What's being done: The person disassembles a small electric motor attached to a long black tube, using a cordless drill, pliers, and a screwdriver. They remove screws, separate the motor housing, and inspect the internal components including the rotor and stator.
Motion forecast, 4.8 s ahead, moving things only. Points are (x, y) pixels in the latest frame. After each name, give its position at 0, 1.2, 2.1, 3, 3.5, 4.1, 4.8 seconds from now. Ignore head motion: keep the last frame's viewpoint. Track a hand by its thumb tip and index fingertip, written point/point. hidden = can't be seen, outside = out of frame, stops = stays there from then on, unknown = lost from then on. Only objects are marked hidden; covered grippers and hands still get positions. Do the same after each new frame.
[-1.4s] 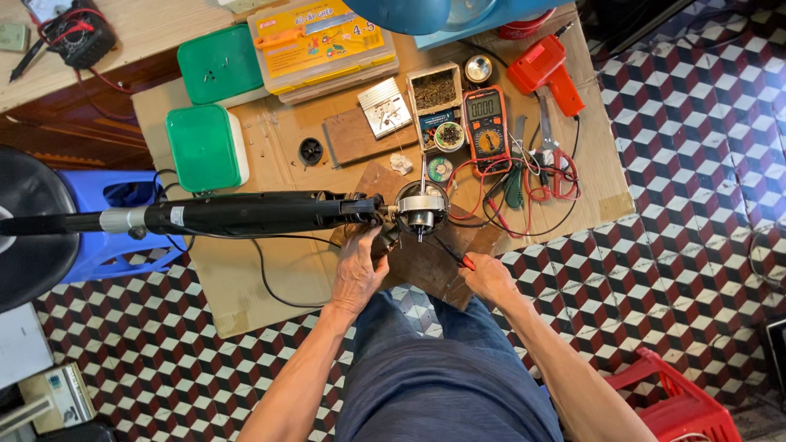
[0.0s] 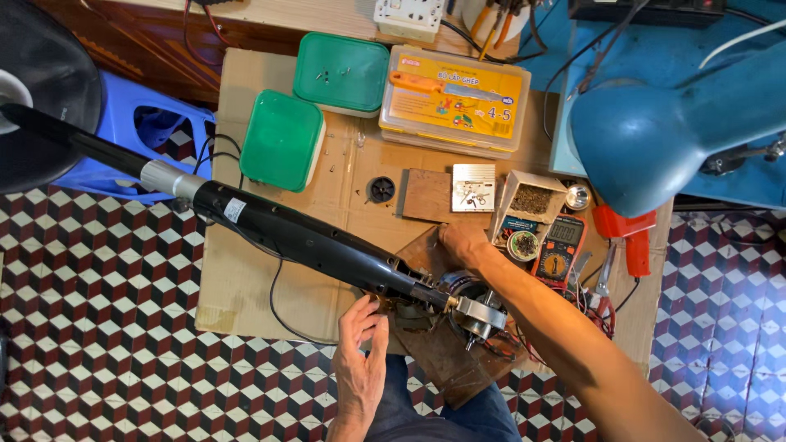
crumpled white cloth: hidden (483, 379) (485, 352) (456, 305) stops
left hand: (383, 321)/(367, 299) (480, 385)/(477, 369) (482, 377)/(469, 369) (449, 316)/(445, 317) (448, 321)/(444, 320) (453, 324)/(451, 319) (449, 313)/(446, 314)
right hand: (453, 238)/(451, 237) (505, 405)/(497, 393) (492, 354)/(486, 348) (456, 299)/(466, 288) (455, 308)/(460, 296) (457, 305)/(462, 291) (459, 310)/(457, 299)

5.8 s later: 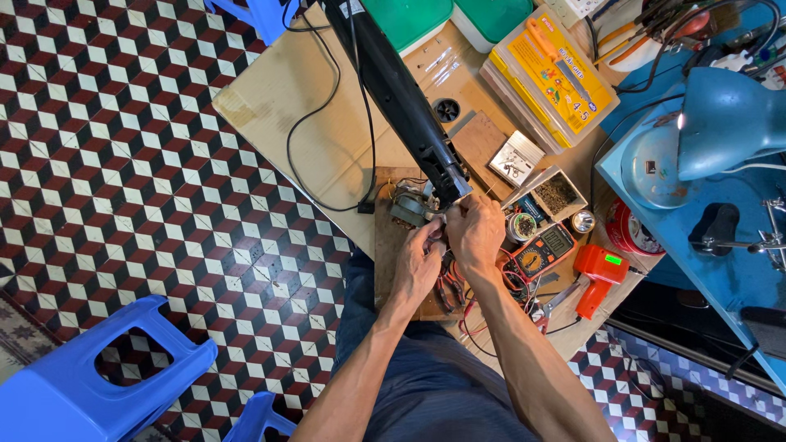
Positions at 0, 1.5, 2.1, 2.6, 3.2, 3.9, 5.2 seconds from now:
crumpled white cloth: (441, 219) (517, 266) (516, 258) stops
motor rotor with steel shaft: (459, 245) (459, 245) (454, 227) (464, 220) (463, 227) (465, 227) (485, 226)
round metal motor housing: (470, 239) (470, 239) (464, 219) (479, 213) (466, 224) (468, 225) (470, 212)
long black fan stand tube: (392, 83) (392, 83) (392, 40) (397, 24) (397, 25) (398, 41) (381, 36)
left hand: (439, 244)/(439, 221) (418, 180)/(407, 170) (443, 122)/(435, 134) (450, 107)/(440, 125) (450, 112)/(442, 129) (450, 125)/(443, 139) (454, 230)/(438, 242)
right hand: (454, 207)/(459, 205) (530, 265)/(533, 259) (470, 238)/(484, 229) (490, 227)/(493, 224) (499, 227)/(479, 238) (488, 233)/(493, 231) (467, 214)/(497, 201)

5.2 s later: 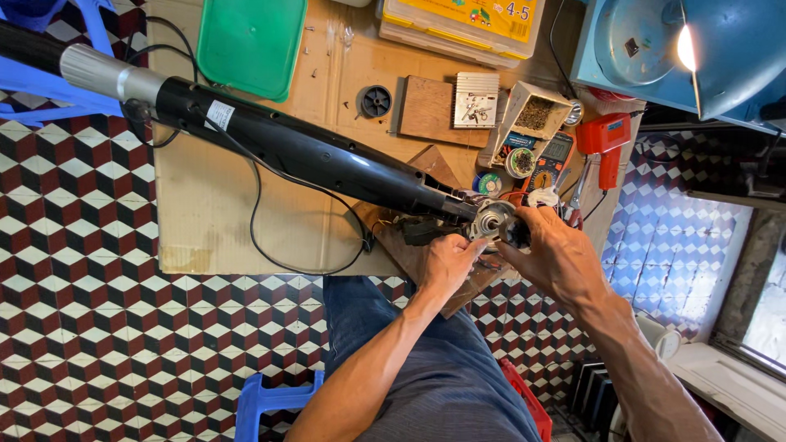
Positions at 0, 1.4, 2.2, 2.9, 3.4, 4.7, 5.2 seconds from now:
motor rotor with steel shaft: (516, 230) (598, 274) (588, 282) (578, 282) (597, 274) (579, 277) (577, 268)
round metal motor housing: (493, 225) (466, 224) stops
left hand: (486, 241)/(477, 254) (565, 280)/(553, 254) (551, 281)/(558, 268) (518, 275)/(519, 261) (452, 302)/(461, 270) (477, 228)/(471, 222) (478, 229)/(471, 227)
right hand: (499, 249)/(515, 211) (597, 301)/(605, 261) (584, 309)/(604, 277) (589, 302)/(579, 270) (628, 280)/(605, 273) (610, 281)/(585, 275) (612, 270)/(571, 264)

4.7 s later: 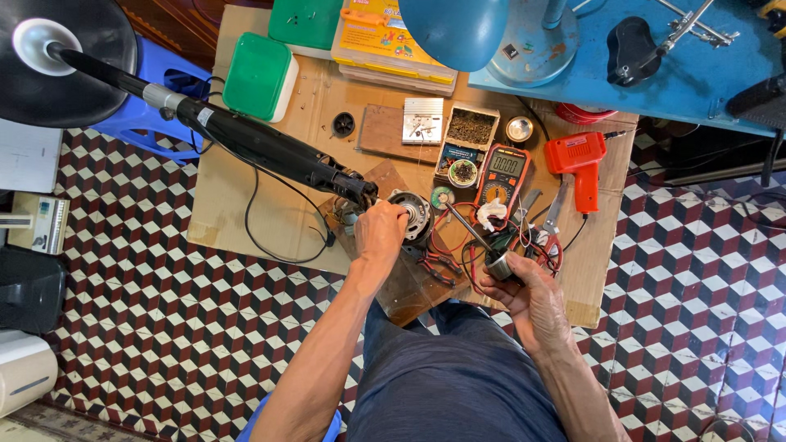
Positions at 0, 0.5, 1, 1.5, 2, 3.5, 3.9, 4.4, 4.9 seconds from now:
crumpled white cloth: (491, 215) (491, 215) (491, 215) (491, 215) (491, 215) (491, 215) (491, 215) (507, 216) (497, 223)
motor rotor with steel shaft: (497, 262) (499, 255) (506, 253) (496, 250) (464, 253) (465, 258) (480, 268) (524, 283) (556, 282)
small dark washer: hidden hidden hidden (407, 207) (406, 190) hidden hidden hidden hidden
left hand: (406, 215)/(404, 211) (408, 216)/(403, 215) (407, 219)/(404, 218) (397, 209)/(402, 214) (396, 190)/(402, 195) (406, 131)/(415, 131) (415, 100)/(418, 105) (506, 209)/(510, 196) (493, 218)/(491, 215)
right hand: (518, 259)/(502, 260) (521, 249)/(494, 251) (526, 247)/(503, 250) (515, 247)/(495, 247) (482, 248)/(468, 251) (479, 257)/(472, 261) (497, 266)/(485, 268) (549, 288)/(524, 283) (581, 282)/(556, 280)

